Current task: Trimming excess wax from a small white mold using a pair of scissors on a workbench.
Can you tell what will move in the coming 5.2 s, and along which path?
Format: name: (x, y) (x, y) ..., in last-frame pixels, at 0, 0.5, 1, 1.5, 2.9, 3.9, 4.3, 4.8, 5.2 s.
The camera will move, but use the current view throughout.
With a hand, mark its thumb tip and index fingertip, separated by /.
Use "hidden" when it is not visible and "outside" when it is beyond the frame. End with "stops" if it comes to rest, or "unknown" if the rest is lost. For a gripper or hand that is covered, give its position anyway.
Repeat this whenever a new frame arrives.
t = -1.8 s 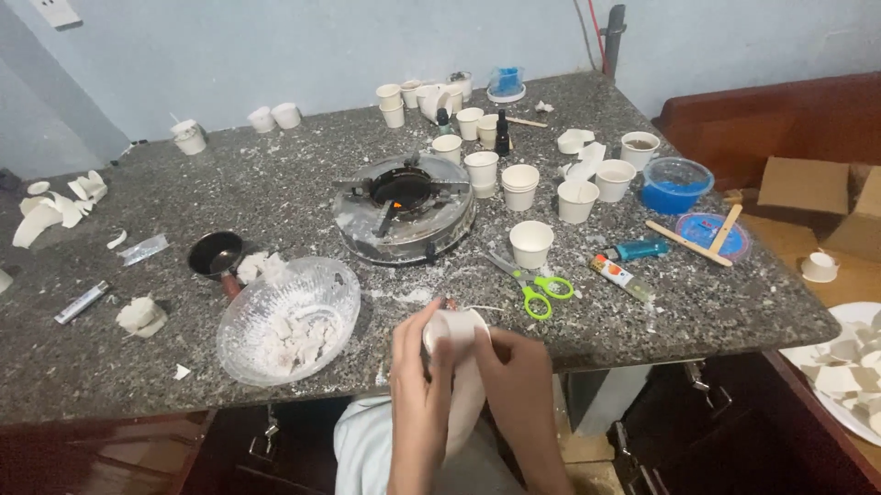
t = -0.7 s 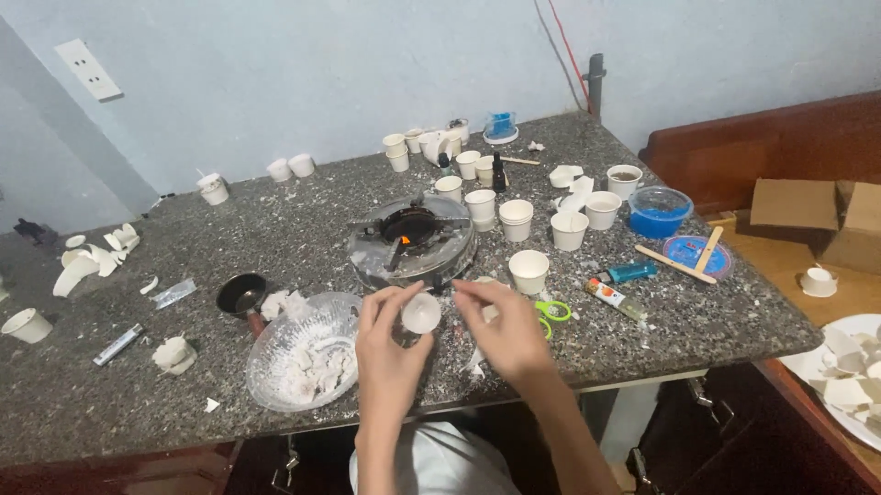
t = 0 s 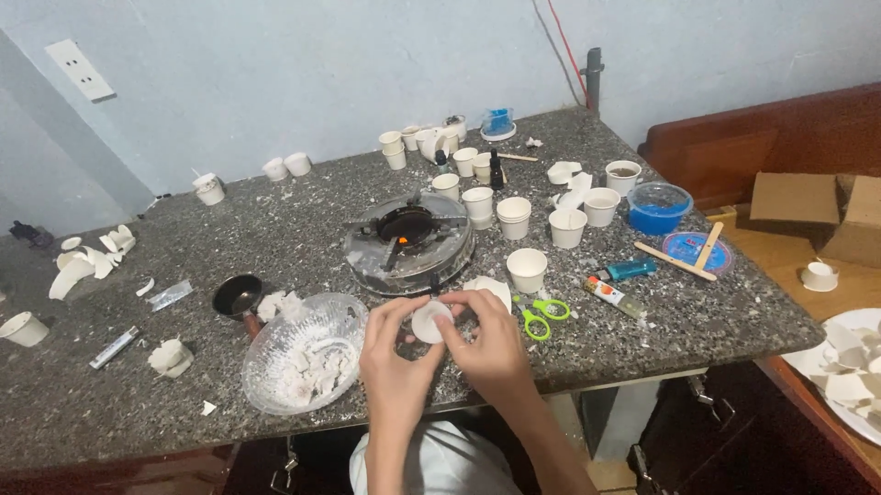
small white wax mold: (431, 322) (423, 313) (413, 297) (420, 278) (399, 303) (414, 273) (401, 262) (432, 235) (453, 220)
torn white paper cup: (487, 293) (487, 293) (487, 293) (479, 306) (478, 299) (503, 224) (512, 196) stops
left hand: (443, 335)/(431, 302) (434, 328)/(426, 291) (409, 324)/(420, 280) (418, 311)/(431, 259) (420, 321)/(390, 282) (408, 273)/(409, 257) (378, 259)/(404, 256) (395, 259)/(407, 250) (431, 298)/(428, 314)
right hand: (441, 318)/(439, 303) (448, 306)/(451, 282) (444, 299)/(463, 256) (469, 314)/(469, 278) (470, 274)/(472, 278) (482, 101)/(484, 92) (418, 227)/(401, 214) (448, 253)/(433, 223) (467, 235)/(458, 208)

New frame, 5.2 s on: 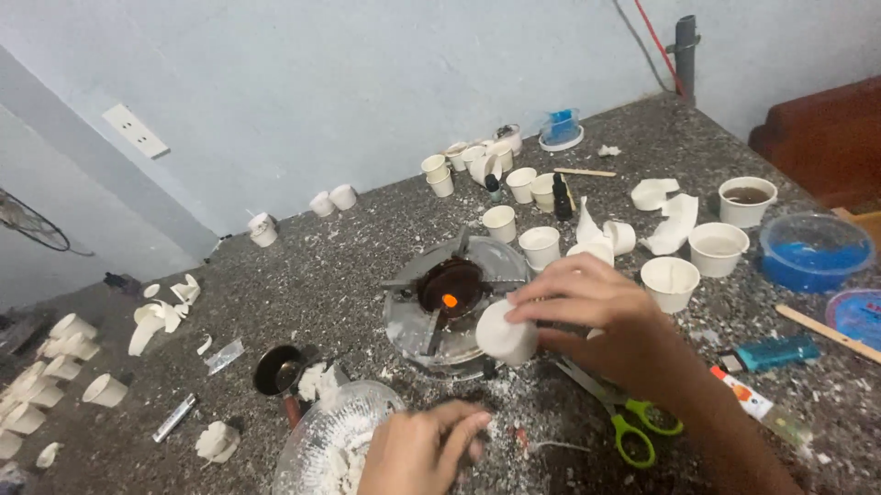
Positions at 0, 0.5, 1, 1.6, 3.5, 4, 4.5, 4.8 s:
small white wax mold: (507, 331) (488, 353) (442, 265) (480, 304) (411, 307) (419, 301) (442, 325) (435, 360)
left hand: (486, 419)/(483, 434) (431, 440)/(442, 375) (419, 278)/(450, 282) (495, 312)/(506, 264) (438, 323)/(413, 265) (450, 320)/(423, 262) (475, 345)/(449, 288) (463, 381)/(441, 328)
right hand: (528, 348)/(513, 318) (506, 367)/(493, 338) (465, 277)/(450, 248) (504, 337)/(485, 273) unknown

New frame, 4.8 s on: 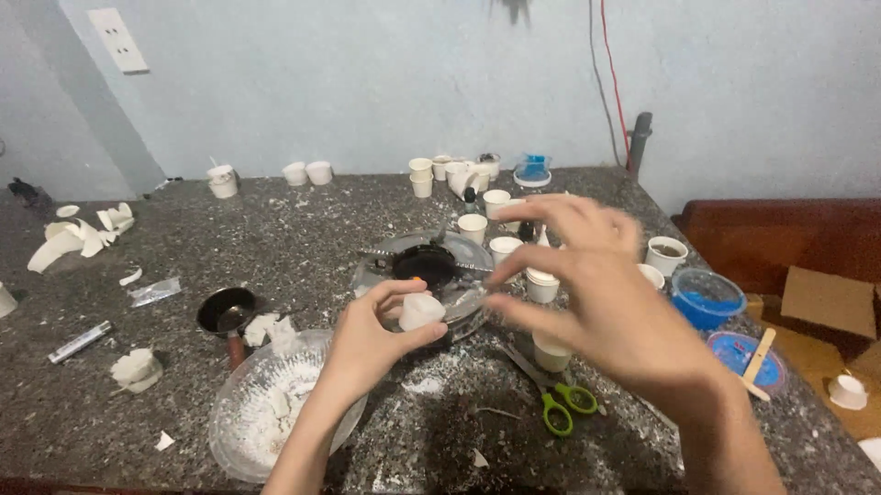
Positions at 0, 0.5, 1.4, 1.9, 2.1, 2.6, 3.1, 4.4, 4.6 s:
small white wax mold: (420, 313) (451, 344) (451, 377) (441, 374) (441, 374) (443, 376) (443, 373) (437, 368) (436, 368)
green-handled scissors: (551, 392) (551, 392) (551, 392) (551, 392) (551, 392) (543, 395) (540, 387) (511, 364) (504, 374)
short white wick string: (498, 411) (487, 415) (520, 303) hidden hidden hidden hidden hidden hidden
left hand: (443, 333)/(428, 289) (476, 366)/(444, 317) (476, 398)/(441, 351) (460, 388)/(438, 352) (457, 387)/(439, 350) (458, 387)/(442, 352) (461, 393)/(438, 348) stops
right hand: (492, 327)/(492, 316) (503, 426)/(506, 423) (537, 305)/(548, 317) (520, 325)/(537, 353) (534, 335)/(547, 356) (558, 420)/(581, 418) (555, 418)/(575, 423) (531, 400)/(545, 393) (530, 414)/(545, 396)

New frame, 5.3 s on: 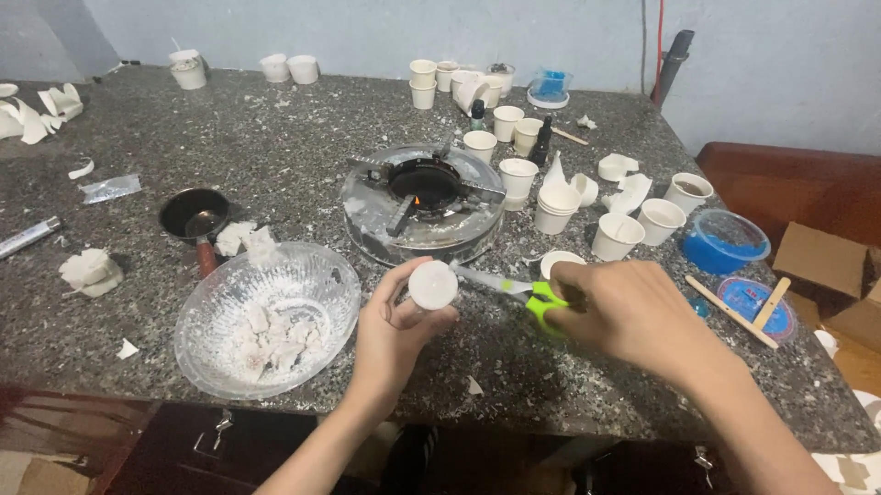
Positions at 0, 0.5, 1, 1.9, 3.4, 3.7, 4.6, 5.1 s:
green-handled scissors: (523, 289) (521, 290) (511, 300) (517, 292) (513, 297) (508, 300) (542, 276) (515, 312)
right hand: (554, 320)/(584, 321) (549, 326)/(573, 324) (544, 333)/(566, 333) (540, 326)/(578, 332) (538, 333)/(566, 333) (543, 334)/(567, 333) (559, 311)/(585, 325) (537, 343)/(553, 346)

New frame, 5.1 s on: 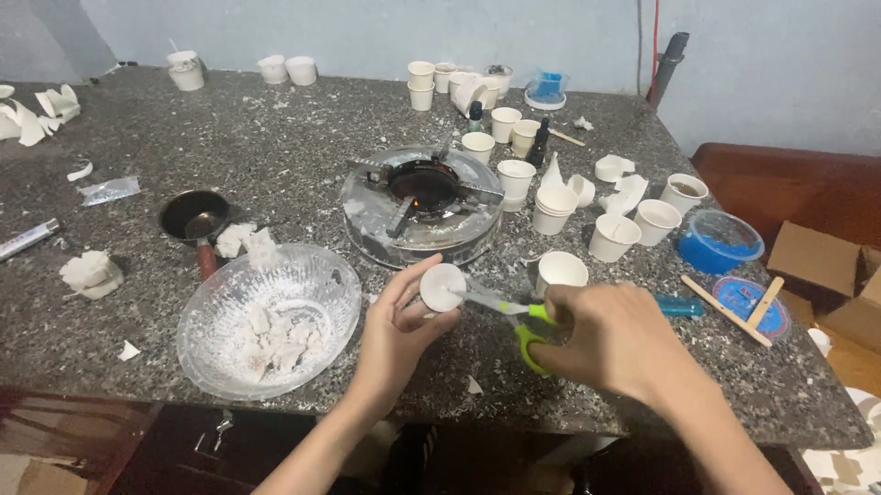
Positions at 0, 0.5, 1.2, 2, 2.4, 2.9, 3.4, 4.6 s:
small white wax mold: (442, 287) (441, 297) (431, 287) (441, 296) (442, 297) (464, 316) (439, 299) (447, 297)
green-handled scissors: (515, 312) (503, 322) (515, 323) (509, 332) (510, 336) (530, 319) (554, 280) (509, 314)
left hand: (458, 318)/(439, 256) (459, 318)/(447, 263) (456, 315)/(432, 260) (462, 329)/(447, 265) (461, 330)/(449, 267) (477, 351)/(470, 284) (466, 332)/(448, 266) (445, 312)/(446, 272)
right hand: (537, 342)/(552, 346) (530, 354)/(561, 360) (544, 352)/(570, 369) (545, 358)/(577, 376) (544, 366)/(580, 380) (525, 344)/(577, 365) (569, 315)/(598, 335) (517, 356)/(547, 350)

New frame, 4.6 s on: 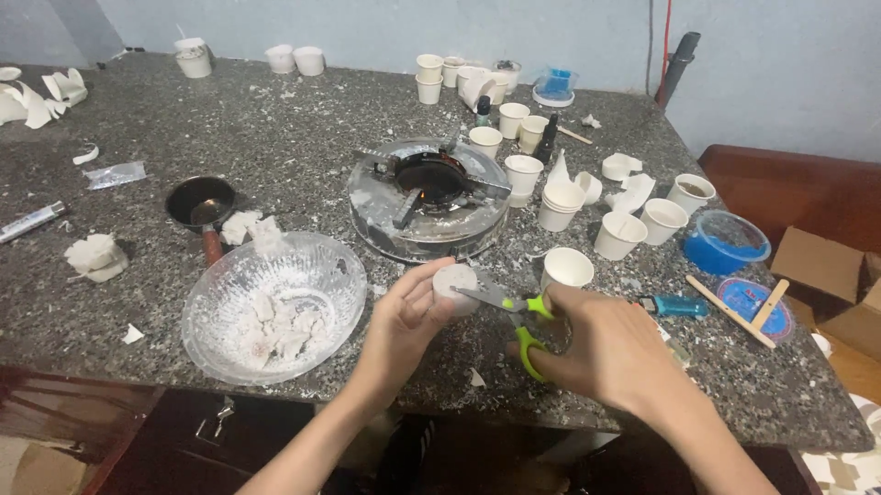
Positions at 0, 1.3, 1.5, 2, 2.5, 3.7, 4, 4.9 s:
small white wax mold: (454, 289) (435, 282) (437, 283) (435, 277) (437, 285) (428, 281) stops
green-handled scissors: (515, 308) (508, 310) (502, 315) (512, 301) (493, 312) stops
left hand: (453, 303)/(454, 264) (439, 296)/(443, 255) (440, 297)/(446, 256) (427, 283)/(440, 256) (434, 289)/(451, 257) (423, 282)/(439, 255) (416, 280)/(434, 254) (416, 278)/(439, 255)
right hand: (522, 350)/(553, 345) (512, 349)/(557, 362) (503, 352)/(554, 362) (528, 334)/(554, 356) (487, 351)/(541, 355) (503, 345)/(536, 358) (499, 344)/(543, 358) (514, 336)/(538, 359)

